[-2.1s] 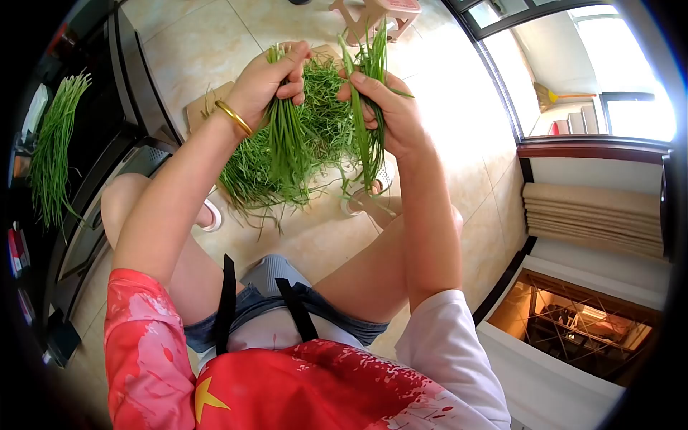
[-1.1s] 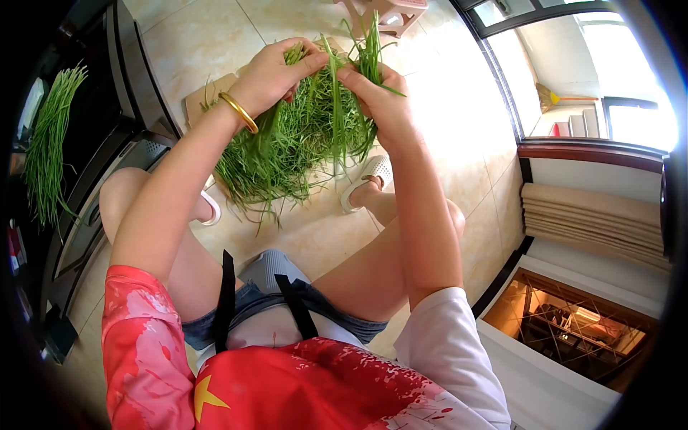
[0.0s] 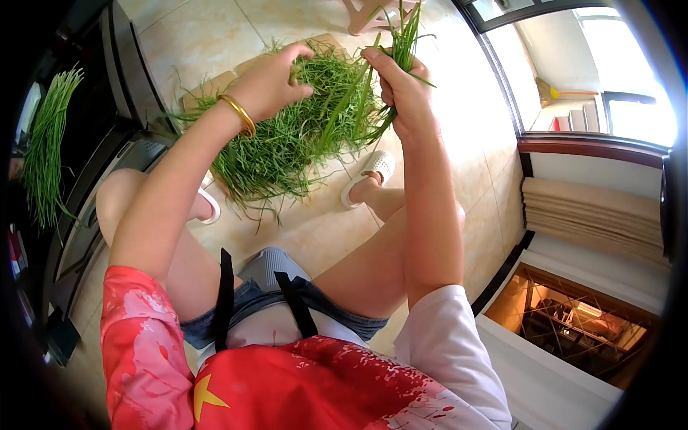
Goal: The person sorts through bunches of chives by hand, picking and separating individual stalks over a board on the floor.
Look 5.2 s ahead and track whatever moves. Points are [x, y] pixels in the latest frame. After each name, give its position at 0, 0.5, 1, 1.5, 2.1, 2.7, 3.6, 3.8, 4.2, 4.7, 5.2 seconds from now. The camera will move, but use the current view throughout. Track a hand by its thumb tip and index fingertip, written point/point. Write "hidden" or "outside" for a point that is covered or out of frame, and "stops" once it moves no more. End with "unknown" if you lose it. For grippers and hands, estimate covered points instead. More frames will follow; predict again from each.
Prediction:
thick bunch of aligned chives: [231, 102] [260, 133] [254, 122] [269, 127] [275, 117] [275, 125] [289, 126] [284, 122] [278, 110] [289, 127] [257, 101]
small loose bunch of chives: [399, 67] [402, 71] [395, 68] [375, 64] [345, 72] [366, 64] [377, 92] [378, 92] [377, 91] [361, 91] [401, 86]
left hand: [310, 82]/[303, 70] [333, 85]/[331, 88] [315, 83]/[307, 87] [327, 74]/[324, 77] [298, 39]/[302, 45] [331, 62]/[325, 68] [336, 61]/[327, 64] [333, 53]/[326, 61] [315, 39]/[303, 46] [325, 52]/[333, 63] [270, 14]/[281, 30]
right hand: [369, 53]/[371, 58] [387, 45]/[374, 48] [372, 48]/[364, 53] [348, 51]/[343, 57] [316, 80]/[320, 76] [343, 57]/[340, 57] [353, 80]/[355, 82] [353, 80]/[354, 82] [354, 81]/[353, 84] [336, 81]/[334, 78] [382, 63]/[373, 74]

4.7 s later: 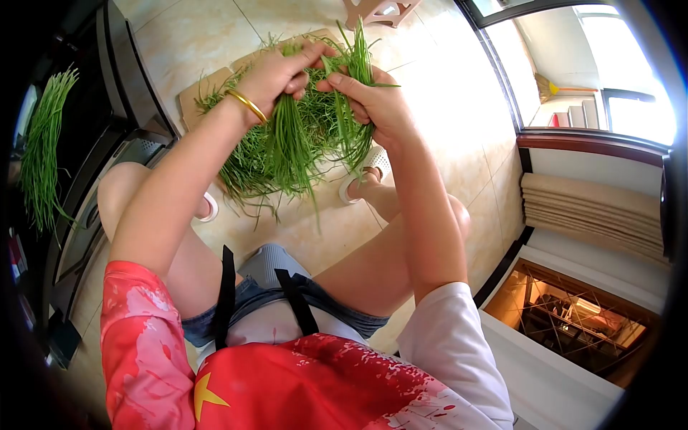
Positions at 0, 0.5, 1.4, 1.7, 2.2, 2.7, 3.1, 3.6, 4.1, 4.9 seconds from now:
thick bunch of aligned chives: [287, 124] [254, 98] [243, 80] [253, 94] [244, 82] [247, 89] [253, 101] [243, 84] [244, 82] [245, 79]
small loose bunch of chives: [360, 86] [401, 81] [402, 73] [366, 65] [400, 68] [376, 61] [340, 62] [383, 68] [369, 78] [335, 105]
left hand: [323, 46]/[331, 58] [266, 9]/[279, 24] outside/[249, 1] [287, 16]/[289, 32] outside/[274, 15] [287, 11]/[286, 29] [309, 25]/[313, 38] outside/[285, 12] outside outside
right hand: [335, 77]/[333, 74] [382, 58]/[372, 69] [380, 58]/[392, 46] [339, 51]/[338, 51] [378, 50]/[373, 49] [343, 60]/[343, 49] [308, 69]/[314, 63] [360, 60]/[357, 57] [350, 71]/[340, 73] [307, 113]/[303, 107]

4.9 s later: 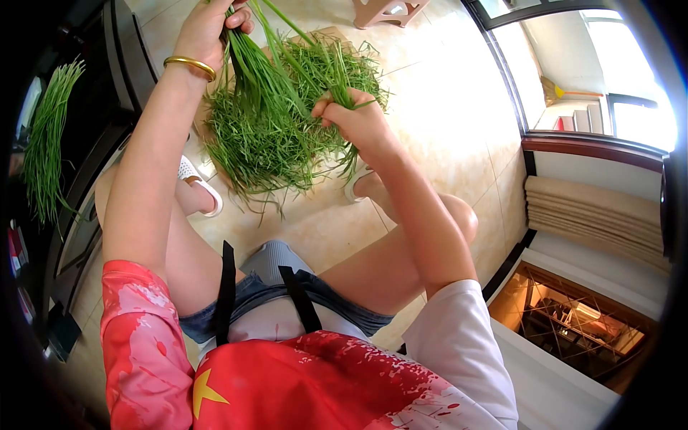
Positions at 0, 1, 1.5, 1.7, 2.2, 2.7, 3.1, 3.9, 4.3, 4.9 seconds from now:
thick bunch of aligned chives: [255, 73] [270, 108] [275, 116] [261, 99] [233, 82] [272, 114] [275, 114] [268, 114] [285, 113] [241, 88]
small loose bunch of chives: [344, 102] [377, 93] [342, 87] [345, 77] [438, 104] [345, 92] [359, 91] stops
left hand: outside [317, 28]/[315, 37] [331, 45]/[328, 53] [306, 15]/[313, 28] outside [325, 42]/[329, 50] [325, 42]/[328, 46] [330, 62]/[324, 62] [305, 33]/[303, 48] [321, 74]/[315, 66]
right hand: [317, 109]/[312, 103] [371, 75]/[342, 64] [335, 94]/[343, 90] [344, 94]/[350, 90] [434, 87]/[426, 84] [323, 79]/[319, 80] [344, 65]/[335, 74] [341, 73]/[347, 96] [344, 72]/[332, 84] [339, 77]/[337, 91]

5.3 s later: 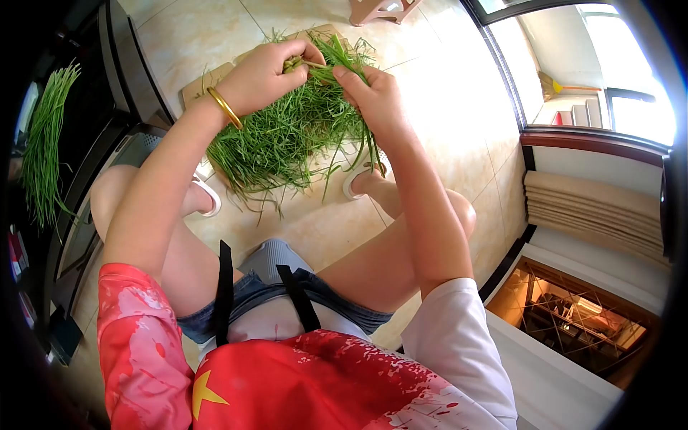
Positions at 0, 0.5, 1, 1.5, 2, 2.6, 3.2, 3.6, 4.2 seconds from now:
thick bunch of aligned chives: [245, 107] [261, 119] [262, 119] [275, 116] [251, 114] [259, 114] [278, 122] [251, 91] [229, 86]
small loose bunch of chives: [357, 86] [353, 83] [350, 83] [352, 85] [354, 82] [357, 82] [341, 85] [364, 74] [440, 72]
left hand: [312, 73]/[311, 65] [318, 63]/[318, 62] [322, 60]/[315, 64] [309, 42]/[305, 47] [319, 61]/[318, 57] [278, 24]/[277, 30] [310, 47]/[316, 51] outside/[264, 4] outside
right hand: [337, 72]/[333, 83] [336, 68]/[336, 80] [330, 69]/[334, 81] [334, 63]/[325, 76] [331, 69]/[332, 73] [329, 71]/[336, 78] [319, 72]/[319, 84] [353, 68]/[345, 79] [425, 59]/[419, 62]

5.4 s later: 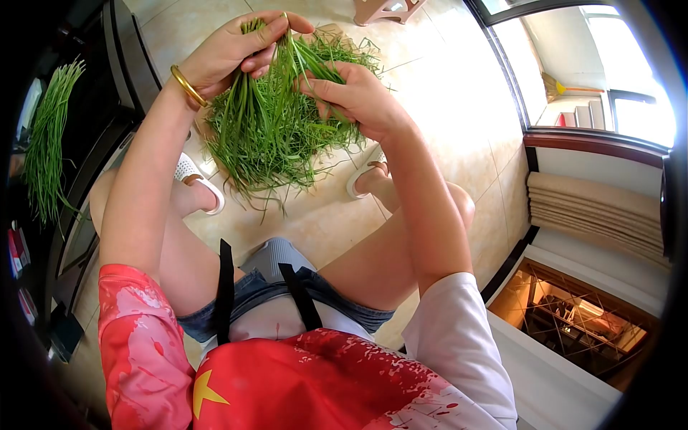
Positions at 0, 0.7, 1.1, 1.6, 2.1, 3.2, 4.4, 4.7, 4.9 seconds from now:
thick bunch of aligned chives: [247, 97] [252, 103] [253, 103] [250, 103] [251, 93] [258, 92] [236, 73] [251, 81] [257, 105]
small loose bunch of chives: [328, 81] [322, 78] [323, 74] [331, 64] [381, 53] [331, 56] [395, 42] [377, 49] [363, 56]
left hand: [289, 21]/[308, 34] [293, 21]/[311, 33] [290, 23]/[313, 35] [286, 21]/[303, 35] [265, 5]/[286, 12] [271, 13]/[292, 16] outside outside/[255, 10] [284, 14]/[299, 26]
right hand: [305, 87]/[301, 87] [300, 87]/[292, 84] [308, 78]/[303, 78] [316, 70]/[310, 68] [364, 44]/[363, 53] [309, 62]/[310, 61] [386, 41]/[377, 30] [385, 37]/[353, 28] [369, 40]/[337, 39]

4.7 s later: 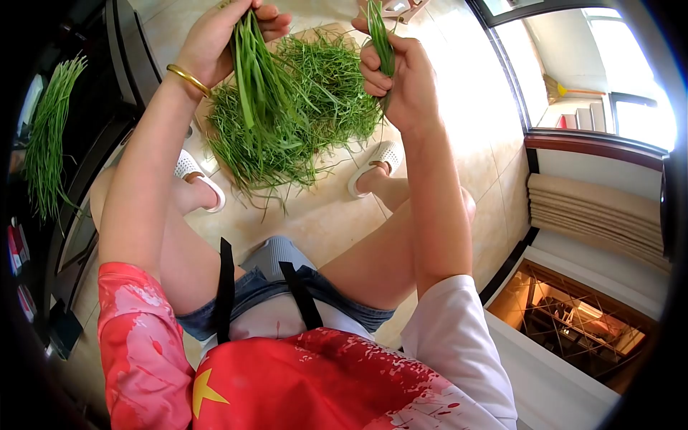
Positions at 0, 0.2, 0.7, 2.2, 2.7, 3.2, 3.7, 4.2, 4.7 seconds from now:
thick bunch of aligned chives: [256, 77] [261, 101] [269, 112] [257, 86] [253, 83] [259, 87] [261, 77] [274, 102] [253, 84]
small loose bunch of chives: [382, 48] [367, 55] [320, 58] [338, 59] [396, 59] [344, 66] [351, 89] [332, 110] [411, 91]
left hand: outside/[261, 7] [290, 11]/[305, 23] [312, 32]/[324, 42] [281, 3]/[293, 13] outside outside [286, 7]/[292, 26] [308, 33]/[310, 41] outside/[273, 3]
right hand: [390, 36]/[359, 26] [374, 39]/[342, 37] [322, 59]/[312, 72] [325, 67]/[327, 66] [393, 29]/[378, 51] [321, 66]/[328, 59] [341, 63]/[329, 88] [311, 87]/[316, 114] [405, 95]/[411, 89]

